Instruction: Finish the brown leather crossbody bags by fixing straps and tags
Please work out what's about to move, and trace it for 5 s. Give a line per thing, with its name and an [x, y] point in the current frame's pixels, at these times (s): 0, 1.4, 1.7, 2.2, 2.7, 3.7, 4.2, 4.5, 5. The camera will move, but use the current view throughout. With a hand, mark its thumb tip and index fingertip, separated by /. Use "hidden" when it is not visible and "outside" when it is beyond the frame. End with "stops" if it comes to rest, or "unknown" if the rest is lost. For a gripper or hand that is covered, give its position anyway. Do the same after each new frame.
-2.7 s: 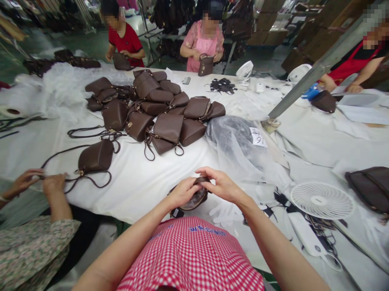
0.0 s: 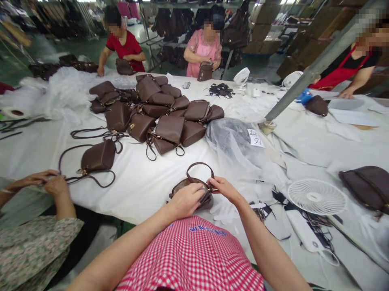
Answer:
brown leather crossbody bag: [191, 196] [188, 199] [185, 200] [180, 199] [192, 204] [201, 196] [205, 192] [212, 190] [216, 191]
left hand: [196, 201]/[204, 192] [211, 198]/[211, 198] [208, 198]/[208, 201] [198, 201]/[202, 203] [184, 194]/[189, 196] [187, 201]/[188, 194] [193, 203]/[200, 197] [203, 206]/[210, 198] [206, 207]/[212, 197]
right hand: [209, 179]/[208, 185] [212, 201]/[213, 188] [201, 205]/[201, 194] [199, 203]/[199, 200] [206, 203]/[207, 201] [194, 201]/[191, 197] [198, 205]/[198, 203] [214, 202]/[211, 197] [215, 203]/[212, 201]

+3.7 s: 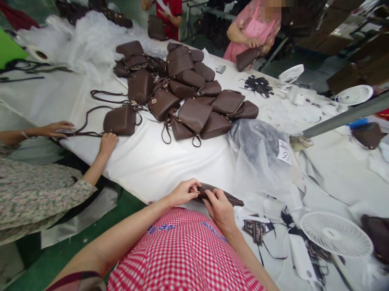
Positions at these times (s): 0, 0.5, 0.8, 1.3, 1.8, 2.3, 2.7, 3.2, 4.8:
brown leather crossbody bag: [214, 196] [218, 194] [227, 193] [230, 195] [231, 195] [231, 194] [230, 196] [232, 207] [216, 207]
left hand: [198, 197]/[201, 190] [203, 200]/[212, 196] [213, 206]/[222, 200] [215, 208]/[224, 200] [219, 205]/[227, 200] [219, 200]/[222, 202] [216, 203]/[223, 202] [219, 213]/[220, 192] [201, 205]/[200, 203]
right hand: [205, 199]/[202, 193] [209, 204]/[208, 201] [226, 206]/[223, 200] [227, 207]/[223, 204] [226, 203]/[223, 203] [226, 205]/[226, 207] [224, 205]/[226, 206] [224, 206]/[229, 210] [205, 203]/[210, 207]

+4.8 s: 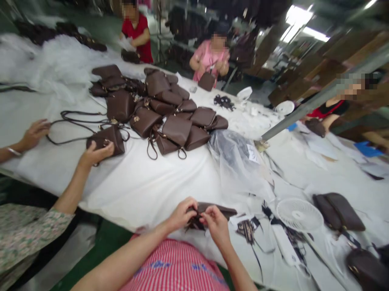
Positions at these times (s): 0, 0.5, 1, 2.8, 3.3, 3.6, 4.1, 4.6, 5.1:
brown leather crossbody bag: [211, 215] [215, 216] [218, 217] hidden hidden hidden hidden [328, 208] [328, 208]
brown leather crossbody bag: [176, 130] [176, 130] [176, 130] [176, 130] [179, 133] [173, 151] [198, 193] [208, 214] [204, 214]
left hand: [197, 216]/[197, 215] [105, 146]/[112, 148] [185, 199]/[186, 191] [168, 176]/[166, 176] [175, 128]/[175, 131] [169, 151]/[163, 149] [197, 210]/[205, 200] [182, 196]/[185, 190] [200, 168]/[202, 166]

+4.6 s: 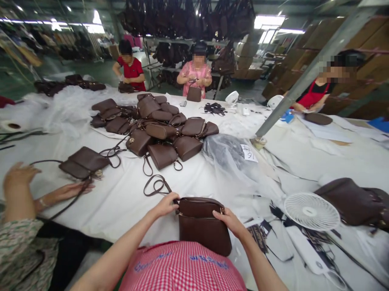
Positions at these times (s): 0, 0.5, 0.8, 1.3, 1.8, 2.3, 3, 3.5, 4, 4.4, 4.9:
brown leather crossbody bag: [204, 224] [196, 224] [199, 225] [201, 224] [207, 227] [208, 222] [194, 229] [175, 238] [172, 240] [183, 242] [183, 237]
black hang tag with string: hidden hidden hidden hidden hidden [267, 229] [245, 225] [197, 229] [193, 230] hidden hidden
left hand: [178, 208]/[181, 201] [186, 177]/[189, 175] [190, 215]/[193, 207] [178, 212]/[180, 216] [193, 218]/[195, 215] [189, 209]/[192, 203] [208, 241]/[207, 250] [184, 246]/[185, 249] [166, 238]/[170, 234] [169, 234]/[175, 231] [172, 232]/[178, 220]
right hand: [213, 213]/[207, 210] [209, 219]/[205, 213] [214, 225]/[211, 216] [214, 226]/[212, 221] [227, 235]/[225, 222] [277, 238]/[271, 238] [251, 233]/[250, 226] [192, 256]/[188, 254] [186, 250]/[183, 246] [175, 220]/[174, 219] [176, 220]/[177, 221]

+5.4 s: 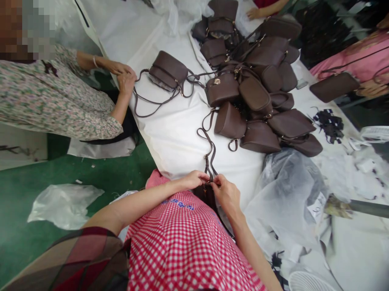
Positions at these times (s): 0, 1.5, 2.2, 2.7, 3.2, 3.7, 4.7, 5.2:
brown leather crossbody bag: [211, 200] [218, 203] [213, 200] [212, 197] [211, 196] [212, 196] [220, 194] [222, 197]
black hang tag with string: hidden hidden hidden hidden hidden hidden [235, 187] [224, 173]
left hand: [203, 186]/[212, 182] [207, 173]/[215, 173] [203, 172]/[205, 171] [203, 170]/[206, 172] [204, 172]/[204, 170] [203, 170]/[203, 171] [207, 169]/[206, 168] [213, 171]/[211, 169]
right hand: [214, 184]/[214, 184] [213, 180]/[211, 177] [207, 171]/[206, 176] [207, 171]/[205, 174] [207, 171]/[204, 174] [208, 172]/[205, 175] [220, 178]/[217, 169] [218, 175]/[214, 171]

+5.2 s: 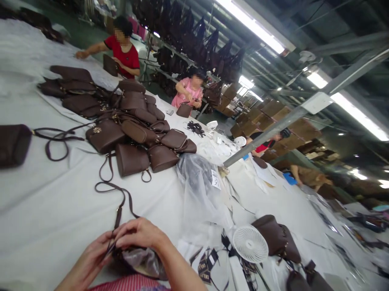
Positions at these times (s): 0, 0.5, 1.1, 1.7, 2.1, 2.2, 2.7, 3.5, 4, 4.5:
brown leather crossbody bag: [141, 260] [132, 274] [137, 271] [132, 266] [136, 267] [144, 264] [139, 269] [151, 255] stops
black hang tag with string: [123, 237] [109, 229] [108, 238] [102, 243] [92, 255] [60, 264] [105, 256] stops
left hand: [119, 239]/[120, 234] [104, 244]/[109, 238] [100, 240]/[106, 238] [101, 245]/[109, 235] [80, 262]/[88, 250] [52, 277]/[60, 268] [121, 225]/[118, 241] [148, 216]/[153, 214] [142, 228]/[142, 228] [138, 214]/[138, 204]
right hand: [120, 242]/[119, 238] [110, 231]/[115, 234] [113, 235]/[112, 241] [110, 238]/[109, 237] [123, 243]/[121, 229] [129, 244]/[129, 237] [129, 267]/[126, 257] [157, 192]/[152, 199] [162, 205]/[165, 185] [217, 242]/[219, 229]

